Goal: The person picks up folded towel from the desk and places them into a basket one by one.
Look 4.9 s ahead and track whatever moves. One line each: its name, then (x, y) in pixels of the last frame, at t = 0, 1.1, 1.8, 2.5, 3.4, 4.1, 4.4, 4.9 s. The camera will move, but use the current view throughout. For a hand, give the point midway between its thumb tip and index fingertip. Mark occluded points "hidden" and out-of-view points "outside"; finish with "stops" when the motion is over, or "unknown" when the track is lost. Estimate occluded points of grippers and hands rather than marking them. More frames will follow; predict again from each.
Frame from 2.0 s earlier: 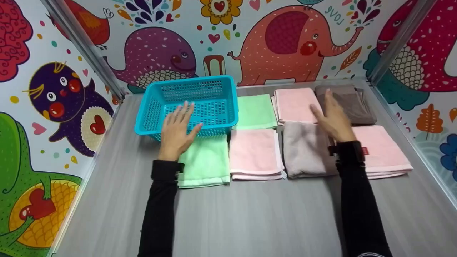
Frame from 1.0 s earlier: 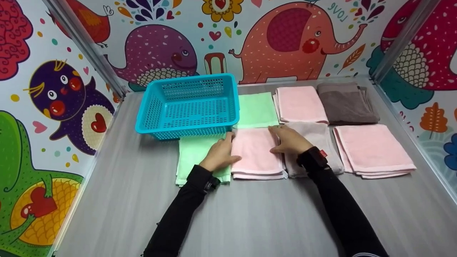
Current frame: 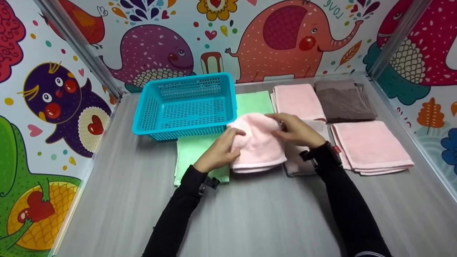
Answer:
folded pink towel: (257, 142) (213, 94) (209, 106) (207, 109) stops
folded light green towel: (191, 153) (191, 153) (191, 153) (191, 153) (191, 153) (191, 153) (191, 153) (211, 158)
left hand: (242, 147) (199, 97) (196, 112) (200, 123) (201, 107) (204, 130) (192, 139) (191, 152)
right hand: (269, 130) (228, 84) (221, 103) (225, 116) (218, 104) (232, 109) stops

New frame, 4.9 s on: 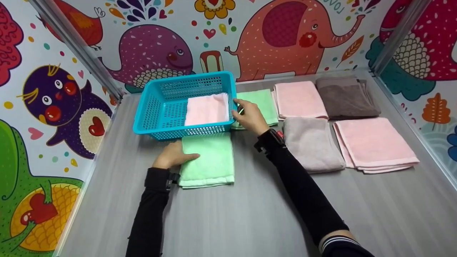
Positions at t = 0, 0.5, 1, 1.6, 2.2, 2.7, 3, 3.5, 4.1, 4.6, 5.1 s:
folded light green towel: (208, 160) (244, 163) (247, 163) (247, 163) (247, 163) (247, 161) (248, 153) (240, 144) (208, 99) (204, 98) (207, 103)
left hand: (191, 152) (224, 154) (226, 159) (225, 160) (226, 161) (231, 156) (230, 148) (219, 141) (185, 96) (191, 98) (196, 110)
right hand: (232, 108) (232, 108) (234, 108) (261, 136) (259, 148) (261, 144) (268, 138) (259, 130) (233, 76) (221, 85) (220, 96)

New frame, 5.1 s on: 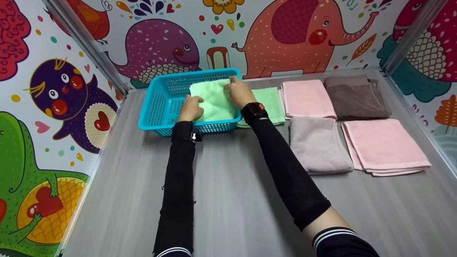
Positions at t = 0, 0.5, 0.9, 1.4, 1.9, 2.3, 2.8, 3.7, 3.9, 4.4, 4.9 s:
folded light green towel: (268, 102) (268, 102) (268, 102) (268, 102) (268, 102) (268, 102) (254, 109) (256, 138) (258, 145) (263, 148) (263, 148)
left hand: (202, 107) (203, 112) (202, 105) (220, 116) (216, 122) (215, 124) (214, 124) (215, 124) (215, 123) (221, 115) (240, 153)
right hand: (227, 93) (228, 109) (222, 99) (239, 89) (251, 99) (256, 101) (256, 116) (263, 146) (264, 153) (264, 144) (275, 139)

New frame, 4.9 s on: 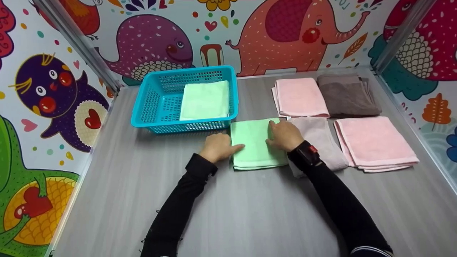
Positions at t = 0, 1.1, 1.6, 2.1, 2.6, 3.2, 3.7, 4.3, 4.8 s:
folded light green towel: (258, 144) (264, 133) (269, 134) (247, 108) (212, 86) (204, 90) (204, 100) stops
left hand: (234, 151) (240, 141) (244, 142) (222, 119) (191, 94) (186, 96) (188, 110) (191, 102) (207, 115)
right hand: (269, 136) (272, 125) (277, 122) (254, 98) (224, 77) (215, 94) (223, 104) (218, 101) (217, 96)

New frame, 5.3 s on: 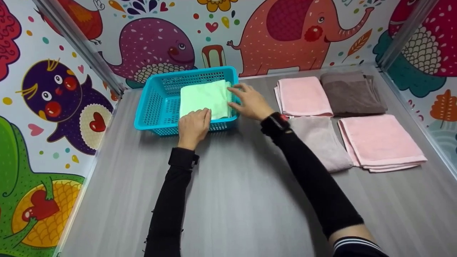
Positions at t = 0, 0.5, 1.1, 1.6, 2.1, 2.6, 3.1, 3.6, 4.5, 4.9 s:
folded light gray towel: (323, 141) (323, 141) (314, 148) (284, 152) (264, 156) (265, 156) (265, 155) (264, 155) (267, 145) (259, 133)
left hand: (207, 119) (210, 114) (210, 114) (211, 114) (210, 114) (215, 116) (242, 151) (244, 152) (245, 140) (238, 123)
right hand: (227, 99) (295, 106) (311, 129) (285, 134) (264, 136) (267, 134) (275, 142) (273, 142) (276, 128) (269, 118)

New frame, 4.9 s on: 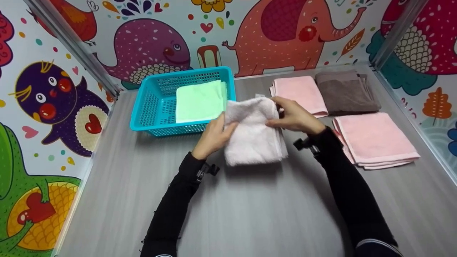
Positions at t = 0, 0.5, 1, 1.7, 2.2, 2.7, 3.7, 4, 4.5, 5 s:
folded light gray towel: (253, 132) (222, 104) (204, 91) (202, 94) (202, 98) stops
left hand: (234, 123) (201, 103) (186, 100) (185, 103) (188, 108) (190, 118) (190, 113) stops
right hand: (264, 117) (234, 90) (220, 75) (217, 82) (211, 88) (218, 97) (229, 87) (272, 87) (298, 102) (296, 104)

